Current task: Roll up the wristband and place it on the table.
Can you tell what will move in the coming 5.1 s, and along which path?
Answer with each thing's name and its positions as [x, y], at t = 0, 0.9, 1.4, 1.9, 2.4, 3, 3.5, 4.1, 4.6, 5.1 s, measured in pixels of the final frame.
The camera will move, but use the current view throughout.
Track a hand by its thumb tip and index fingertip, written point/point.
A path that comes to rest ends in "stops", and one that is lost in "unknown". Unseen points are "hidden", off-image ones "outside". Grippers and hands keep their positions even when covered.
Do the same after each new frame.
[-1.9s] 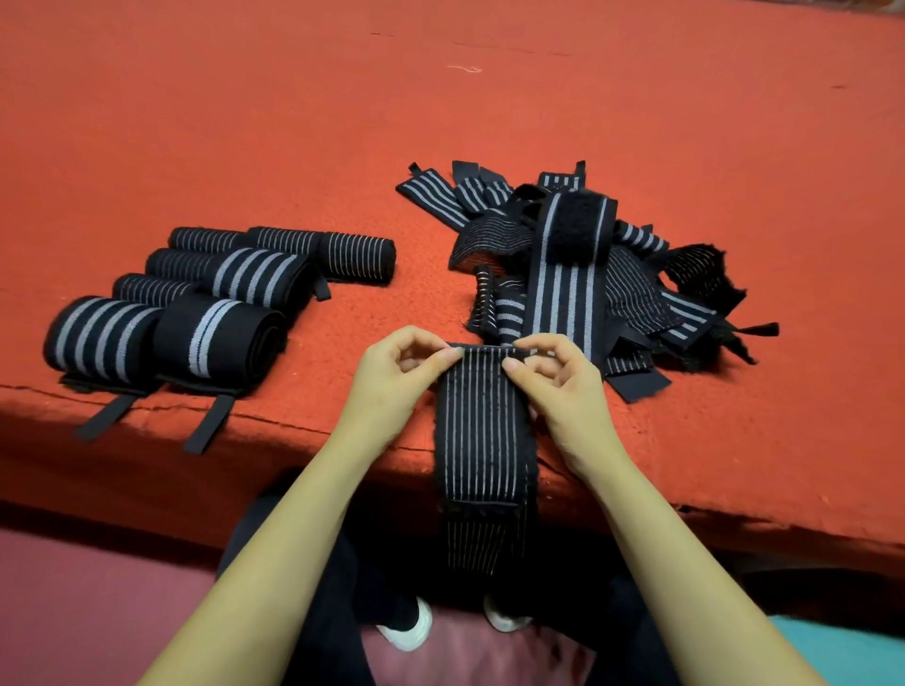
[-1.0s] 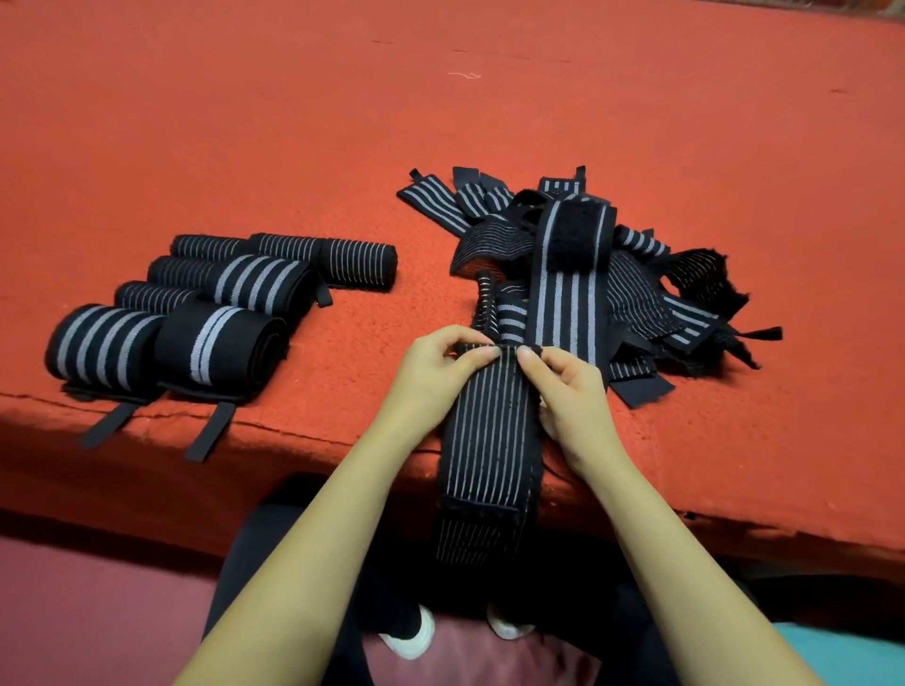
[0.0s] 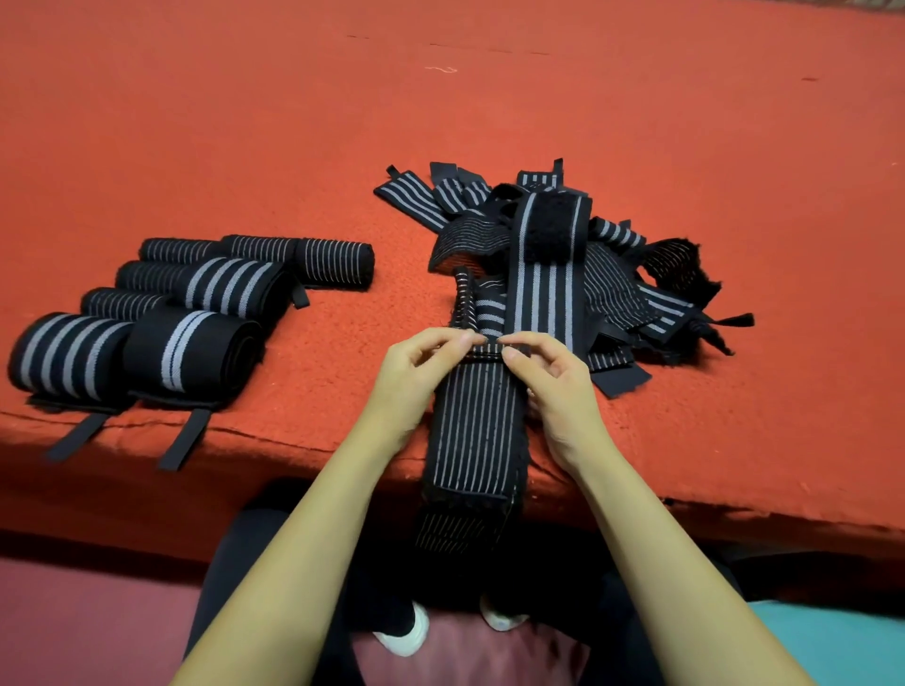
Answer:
black wristband with thin white stripes: [475, 431] [473, 432] [469, 432] [472, 434] [472, 429] [472, 424] [472, 427] [471, 423] [472, 423] [488, 418]
left hand: [469, 339]/[483, 338] [479, 355]/[487, 346] [464, 337]/[473, 343] [469, 342]/[478, 342] [469, 341]/[478, 342] [475, 343]/[480, 340] [475, 339]/[479, 340] [474, 337]/[476, 342] [483, 334]/[481, 342] [479, 323]/[477, 321]
right hand: [504, 354]/[499, 342] [505, 344]/[491, 349] [501, 347]/[491, 350] [505, 349]/[489, 339] [508, 345]/[491, 340] [504, 345]/[491, 340] [502, 351]/[495, 340] [503, 342]/[489, 339] [505, 352]/[497, 337] [488, 346]/[504, 319]

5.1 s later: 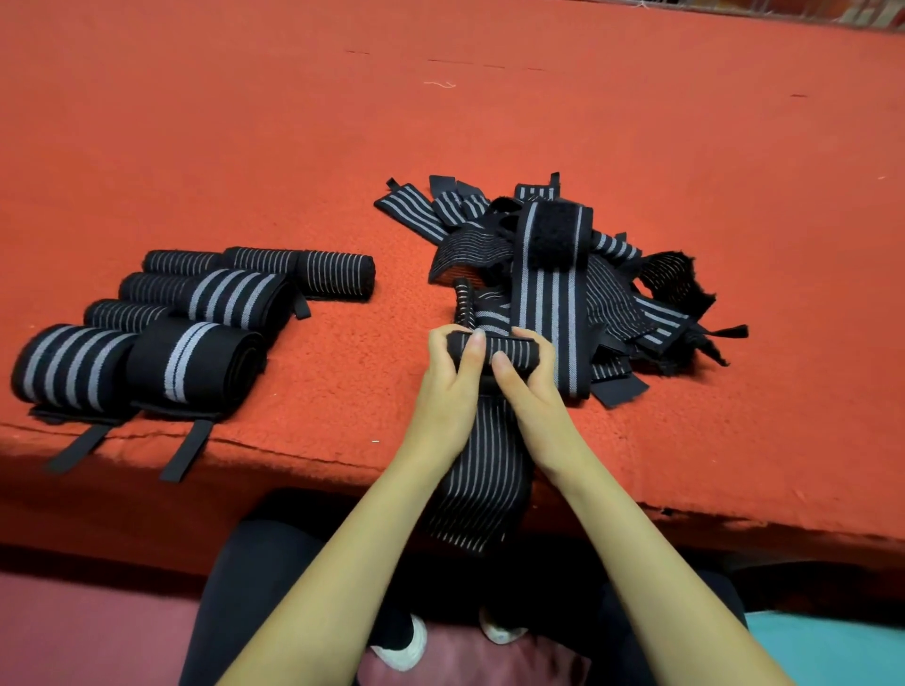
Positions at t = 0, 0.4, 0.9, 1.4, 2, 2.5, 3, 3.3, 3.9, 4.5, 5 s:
black wristband with thin white stripes: [488, 429] [485, 431] [487, 430] [487, 431] [488, 429] [481, 428] [479, 426] [483, 421] [482, 413] [487, 403] [484, 403]
left hand: [478, 335]/[476, 333] [487, 348]/[486, 341] [482, 344]/[488, 346] [491, 347]/[491, 340] [487, 355]/[487, 339] [478, 356]/[480, 341] [475, 355]/[481, 343] [485, 343]/[486, 344] [480, 341]/[483, 344] [482, 342]/[485, 345] [485, 346]/[494, 337]
right hand: [487, 357]/[503, 331] [504, 359]/[504, 342] [505, 359]/[503, 343] [503, 357]/[504, 344] [504, 358]/[506, 343] [502, 353]/[493, 345] [500, 354]/[493, 351] [508, 361]/[500, 346] [498, 365]/[501, 345] stops

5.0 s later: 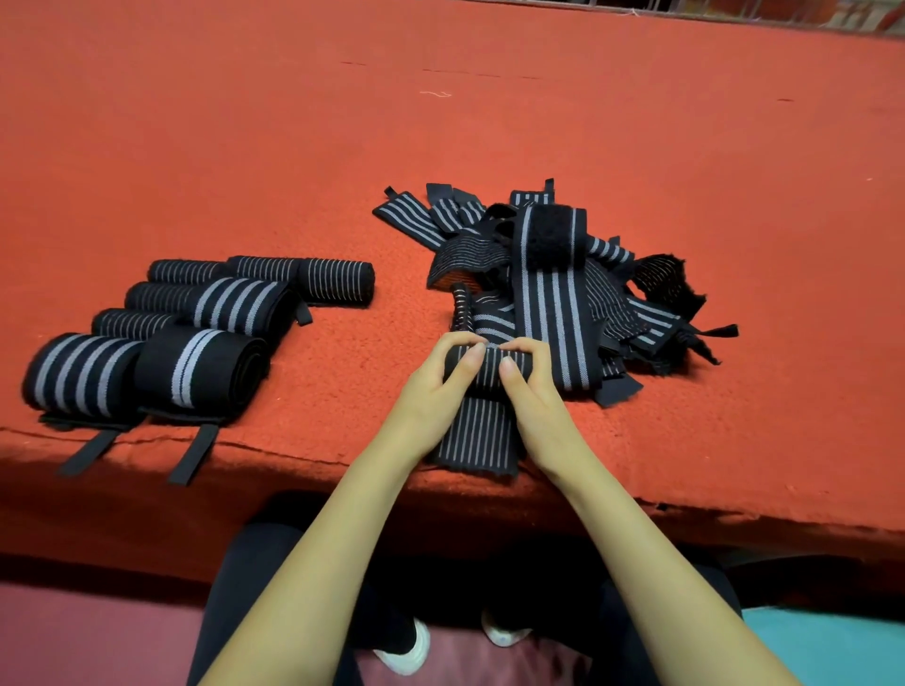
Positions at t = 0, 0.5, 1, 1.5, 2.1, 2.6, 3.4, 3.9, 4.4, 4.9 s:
black wristband with thin white stripes: [482, 403] [483, 397] [487, 382] [488, 370] [472, 379] [376, 369] [345, 314] [337, 306] [337, 305] [322, 306]
left hand: [481, 348]/[491, 339] [477, 342]/[485, 343] [473, 343]/[481, 344] [468, 339]/[474, 330] [463, 363]/[458, 358] [362, 379]/[365, 339] [316, 315]/[323, 278] [299, 305]/[303, 268] [311, 308]/[306, 269] [395, 299]/[390, 271]
right hand: [494, 361]/[496, 353] [498, 365]/[497, 350] [508, 363]/[502, 347] [501, 360]/[505, 342] [474, 393]/[474, 352] [374, 383]/[371, 345] [363, 329]/[365, 295] [356, 321]/[354, 289] [350, 324]/[354, 284] [452, 303]/[446, 292]

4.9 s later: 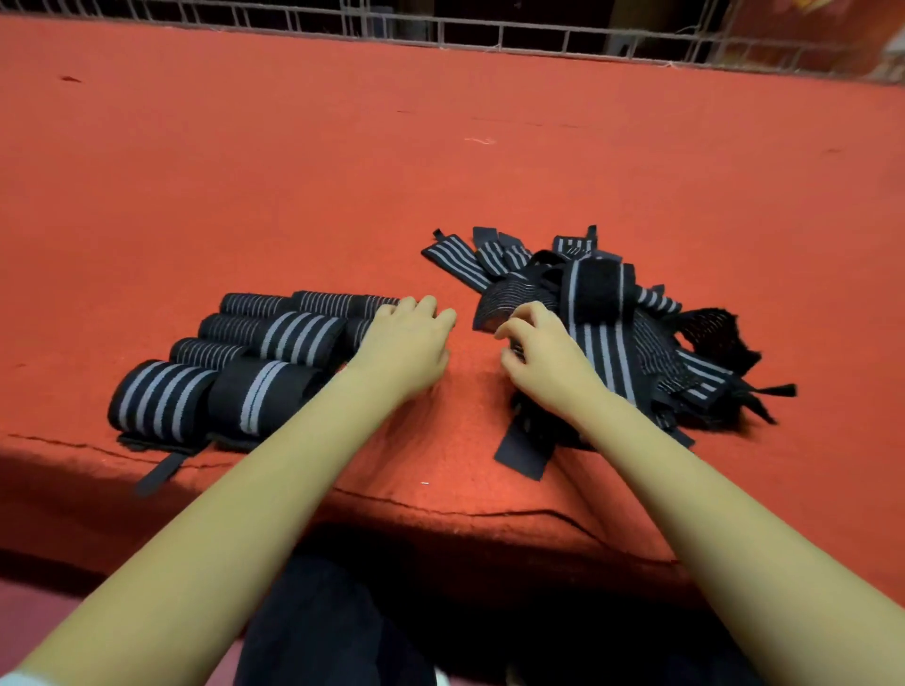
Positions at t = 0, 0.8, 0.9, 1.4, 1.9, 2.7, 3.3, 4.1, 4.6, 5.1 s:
black wristband with wide grey stripes: [602, 328] [606, 364] [610, 375] [617, 373] [588, 374] [603, 332] [642, 330] [790, 385] hidden [526, 517]
left hand: [450, 341]/[445, 314] [603, 381]/[595, 339] [609, 397]/[596, 358] [590, 277]/[585, 272] [596, 281]/[592, 281] [597, 211]/[585, 226] [663, 231]/[651, 214] [666, 127]/[701, 92] outside [494, 383]/[512, 329]
right hand: [504, 347]/[497, 335] [612, 362]/[602, 351] [623, 382]/[609, 380] [658, 268]/[646, 265] [610, 271]/[620, 260] [632, 256]/[647, 260] [676, 205]/[693, 215] [694, 162]/[770, 120] unknown

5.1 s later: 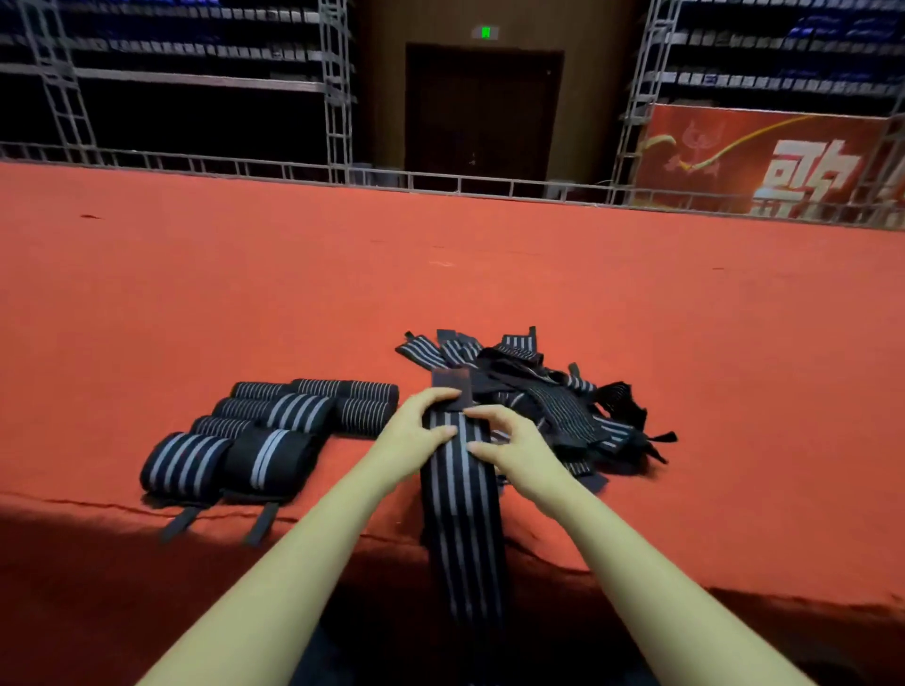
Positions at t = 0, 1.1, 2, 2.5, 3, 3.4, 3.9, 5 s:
black wristband with wide grey stripes: [464, 502] [455, 532] [444, 513] stops
black wristband with wide grey stripes: [461, 349] [461, 349] [461, 349] [461, 349] [461, 349] [461, 349] [461, 349] [479, 356]
folded black wristband with grey stripes: hidden [504, 456] [554, 452] [570, 473] stops
left hand: [449, 435]/[460, 396] [456, 442]/[455, 413] [541, 452]/[529, 405] [554, 447]/[530, 435] [530, 364]/[519, 355] [555, 377]/[548, 391] [500, 353]/[491, 342] [465, 344]/[462, 345]
right hand: [472, 449]/[462, 418] [497, 462]/[500, 428] [584, 434]/[589, 416] [575, 420]/[587, 421] [567, 366]/[582, 372] [569, 372]/[580, 388] [565, 364]/[554, 354] [496, 340]/[490, 339]

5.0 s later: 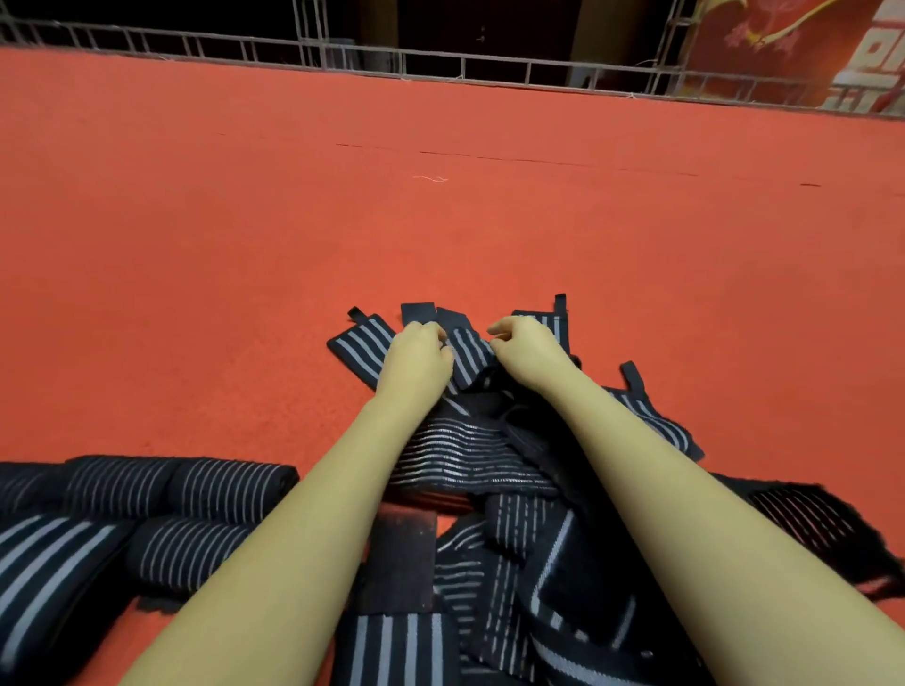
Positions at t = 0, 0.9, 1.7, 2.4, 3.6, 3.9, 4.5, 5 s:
black wristband with wide grey stripes: [470, 356] [502, 324] [788, 538] hidden outside outside outside outside
left hand: [444, 341]/[440, 338] [495, 287]/[492, 290] unknown
right hand: [500, 335]/[491, 328] [505, 284]/[510, 276] unknown

